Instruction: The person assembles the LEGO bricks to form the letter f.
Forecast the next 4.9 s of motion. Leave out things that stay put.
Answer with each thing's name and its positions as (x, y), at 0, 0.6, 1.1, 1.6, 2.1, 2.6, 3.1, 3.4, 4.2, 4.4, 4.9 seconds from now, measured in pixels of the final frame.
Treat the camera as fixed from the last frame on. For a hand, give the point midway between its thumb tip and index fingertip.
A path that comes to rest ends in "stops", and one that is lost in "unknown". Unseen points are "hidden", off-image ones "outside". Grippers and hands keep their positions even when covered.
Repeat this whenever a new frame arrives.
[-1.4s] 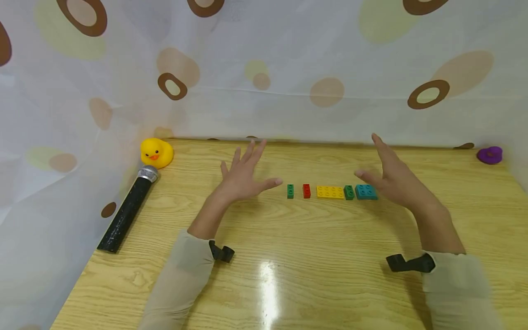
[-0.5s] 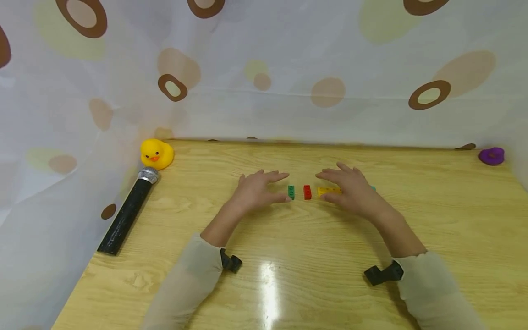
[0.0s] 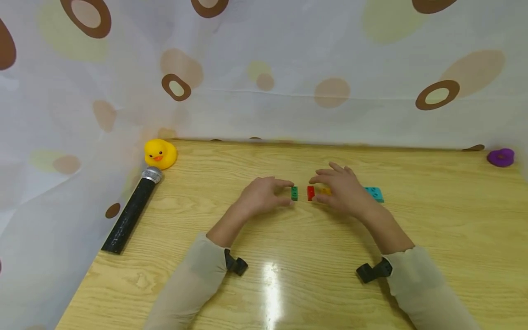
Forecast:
small red LEGO brick: (311, 193) (311, 192) (311, 191) (306, 185) (300, 187) (297, 193) stops
right hand: (316, 190) (314, 191) (315, 191) (310, 184) (304, 186) (300, 193) stops

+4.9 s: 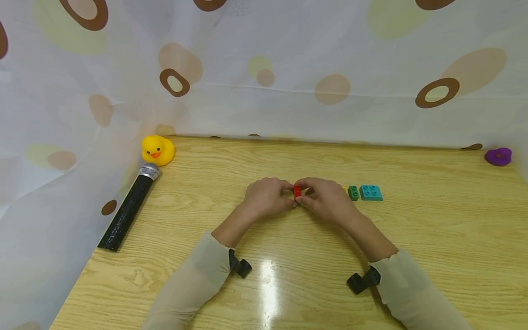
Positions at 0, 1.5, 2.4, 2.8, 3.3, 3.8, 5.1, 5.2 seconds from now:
long yellow LEGO brick: (327, 189) (327, 189) (327, 189) (327, 189) (332, 192) (332, 190) (313, 185) (311, 186)
right hand: (300, 191) (301, 191) (319, 184) (334, 186) (336, 192) (336, 190) (317, 185) (316, 185)

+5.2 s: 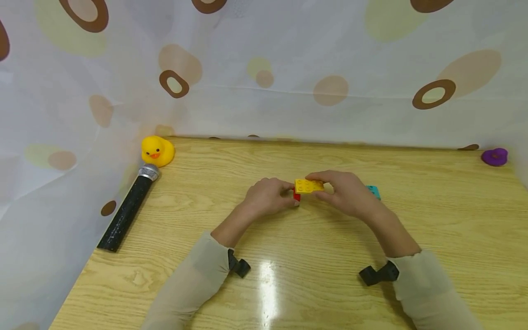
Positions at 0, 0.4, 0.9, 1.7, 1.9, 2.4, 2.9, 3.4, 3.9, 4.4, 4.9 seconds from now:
long yellow LEGO brick: (309, 186) (304, 190) stops
right hand: (315, 185) (309, 189) (308, 191) (306, 191) (306, 191) (306, 190) (305, 190) (306, 191) (304, 192) (305, 191) (319, 178)

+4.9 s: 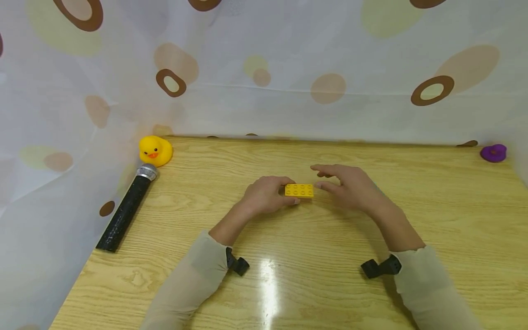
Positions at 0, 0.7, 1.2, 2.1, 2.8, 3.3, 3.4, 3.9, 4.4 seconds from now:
small green LEGO brick: (351, 189) (351, 189) (351, 189) (352, 181) (345, 170) (323, 173) (321, 175) (310, 180) (304, 185)
right hand: (318, 176) (342, 176) (350, 185) (354, 178) (348, 167) (327, 172) (324, 173) (315, 178) (308, 183)

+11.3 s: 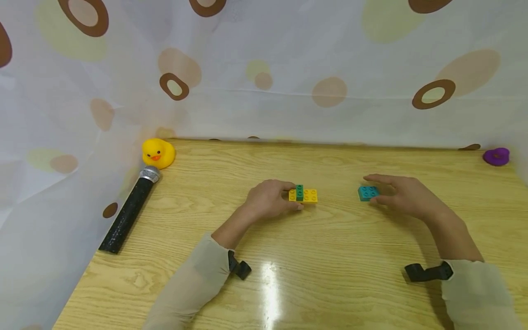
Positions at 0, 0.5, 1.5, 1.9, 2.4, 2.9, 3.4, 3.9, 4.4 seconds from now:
turquoise LEGO brick: (369, 193) (369, 193) (369, 192) (368, 187) (354, 183) (339, 182) (320, 178) (312, 182) (309, 187)
right hand: (368, 187) (368, 189) (369, 190) (367, 184) (356, 181) (342, 181) (323, 177) (316, 182) (312, 186)

